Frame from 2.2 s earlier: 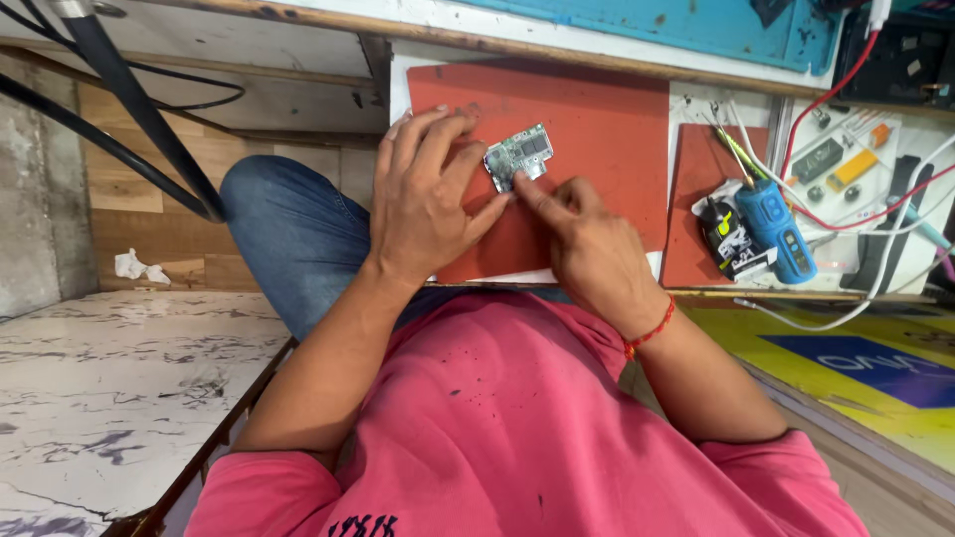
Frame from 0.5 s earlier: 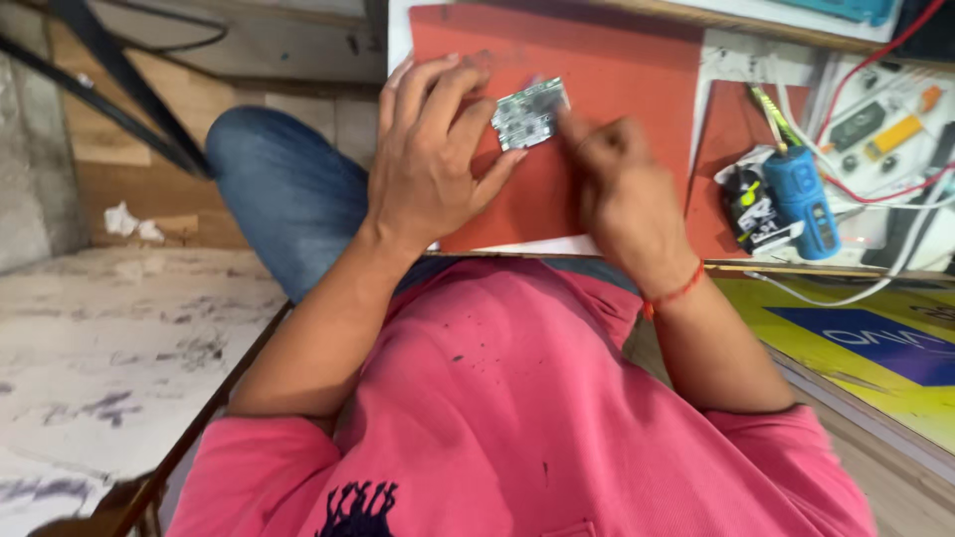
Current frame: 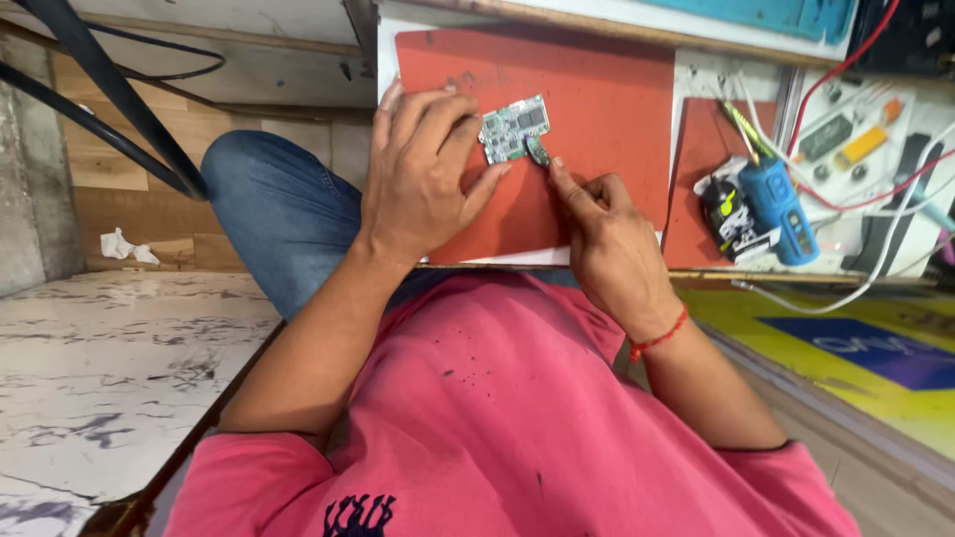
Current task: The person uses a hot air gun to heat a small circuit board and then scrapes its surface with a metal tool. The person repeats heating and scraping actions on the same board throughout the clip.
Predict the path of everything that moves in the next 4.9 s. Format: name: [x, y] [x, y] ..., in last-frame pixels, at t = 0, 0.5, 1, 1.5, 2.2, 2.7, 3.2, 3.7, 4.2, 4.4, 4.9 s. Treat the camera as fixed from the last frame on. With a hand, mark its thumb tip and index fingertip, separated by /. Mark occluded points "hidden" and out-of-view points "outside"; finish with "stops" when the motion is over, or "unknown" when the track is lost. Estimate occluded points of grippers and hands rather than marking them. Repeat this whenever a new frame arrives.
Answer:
teal and purple toothbrush: [543, 157] [539, 159] [520, 155] [513, 152] [530, 130] [522, 140] [495, 109] [506, 124] [534, 105] [535, 111] [518, 110]
left hand: [499, 160]/[474, 108] [500, 157]/[473, 105] [497, 166]/[475, 112] [498, 173]/[467, 120] [500, 168]/[473, 124] [500, 170]/[470, 116] [497, 178]/[468, 114] [492, 166]/[465, 98] [491, 176]/[472, 133] stops
right hand: [578, 199]/[551, 144] [573, 201]/[548, 146] [579, 213]/[532, 160] [563, 199]/[524, 154] [576, 191]/[540, 138] [576, 209]/[532, 152] [546, 193]/[516, 135] [543, 184]/[513, 132] [580, 180]/[550, 127] [583, 182]/[550, 129] [570, 193]/[540, 141]

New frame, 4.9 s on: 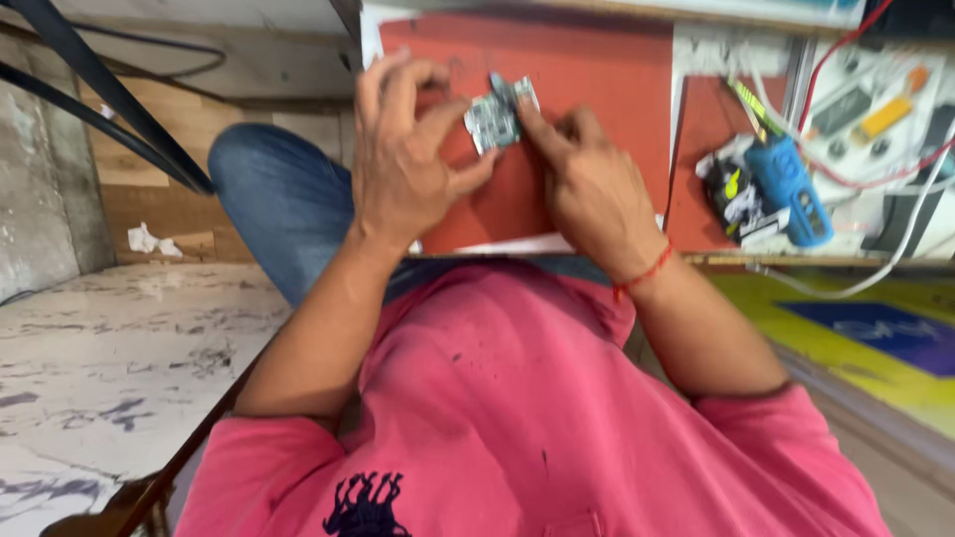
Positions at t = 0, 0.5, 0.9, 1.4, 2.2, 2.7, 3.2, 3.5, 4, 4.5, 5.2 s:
small green circuit board: [498, 116] [502, 116] [496, 110] [498, 122] [495, 136] [497, 125] [502, 122] [502, 122] [502, 122] [502, 122] [510, 118]
teal and purple toothbrush: [507, 92] [528, 125] [511, 89] [528, 115] [518, 106] [522, 97] [511, 120] [515, 107] [527, 96] [519, 108] [514, 132]
left hand: [489, 161]/[466, 113] [486, 154]/[462, 106] [486, 150]/[461, 107] [486, 156]/[459, 110] [485, 167]/[455, 116] [485, 160]/[456, 114] [420, 109]/[412, 69] [417, 116]/[414, 85] [418, 117]/[427, 94] [440, 134]/[449, 96] [498, 159]/[473, 104]

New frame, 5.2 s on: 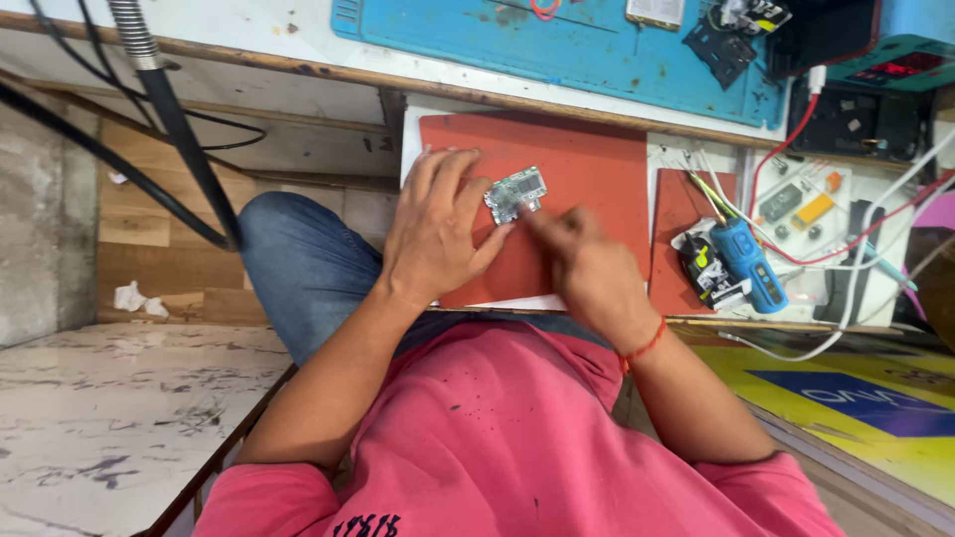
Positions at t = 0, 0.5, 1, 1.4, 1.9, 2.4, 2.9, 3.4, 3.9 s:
teal and purple toothbrush: [518, 206] [524, 202] [520, 197] [526, 202] [528, 189] [519, 200] [517, 206] stops
right hand: [564, 248]/[525, 206] [567, 240]/[532, 199] [563, 245]/[534, 204] [570, 242]/[532, 200] [568, 231]/[530, 185] [562, 239]/[525, 196] [566, 247]/[526, 208] stops

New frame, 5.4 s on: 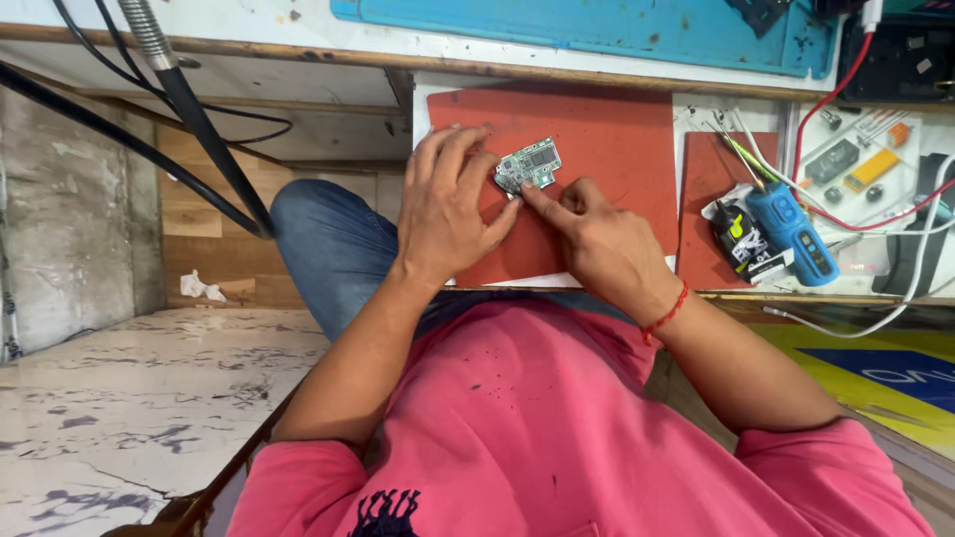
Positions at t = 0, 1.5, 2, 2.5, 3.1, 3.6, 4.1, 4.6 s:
small green circuit board: [527, 166] [504, 183] [504, 183] [520, 178] [519, 165] [501, 169] [501, 173] [501, 189]
teal and purple toothbrush: [516, 182] hidden [608, 161] stops
black hot air gun with hose: [145, 28] [544, 151] [408, 242] [394, 217] [371, 191] [401, 200] [405, 211] [396, 224]
left hand: [514, 204]/[491, 159] [479, 323]/[421, 281] [424, 221]/[453, 211] [407, 185]/[421, 173] [408, 171]/[412, 156] [423, 174]/[426, 167] [435, 202]/[428, 187] [430, 205]/[423, 190]
right hand: [571, 226]/[530, 189] [529, 207]/[553, 164] [615, 154]/[545, 143] [541, 194]/[531, 143] [537, 193]/[544, 126] [532, 188]/[528, 131] [537, 177]/[524, 139] [534, 183]/[521, 148]

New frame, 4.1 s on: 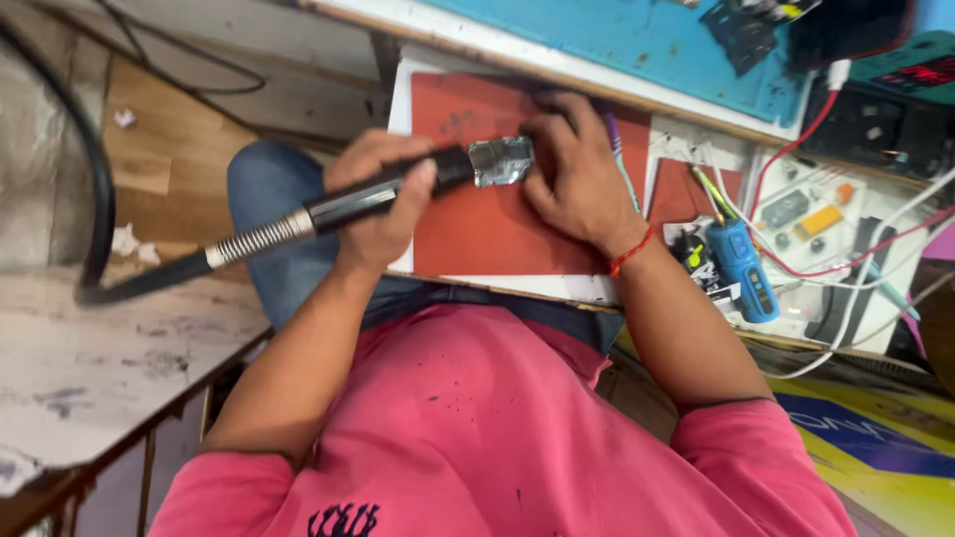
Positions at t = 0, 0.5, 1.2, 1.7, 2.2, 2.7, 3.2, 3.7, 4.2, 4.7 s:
black hot air gun with hose: [391, 188] [386, 208] [388, 213] [363, 193] [364, 199] [377, 207] [377, 210] [367, 194] [378, 206] [377, 221]
left hand: [428, 179]/[423, 162] [422, 181]/[418, 164] [423, 185]/[416, 169] [409, 173]/[406, 159] [411, 182]/[405, 169] [414, 183]/[411, 168] [419, 187]/[412, 171] [417, 183]/[409, 165] [427, 187]/[414, 166] [419, 193]/[414, 175]

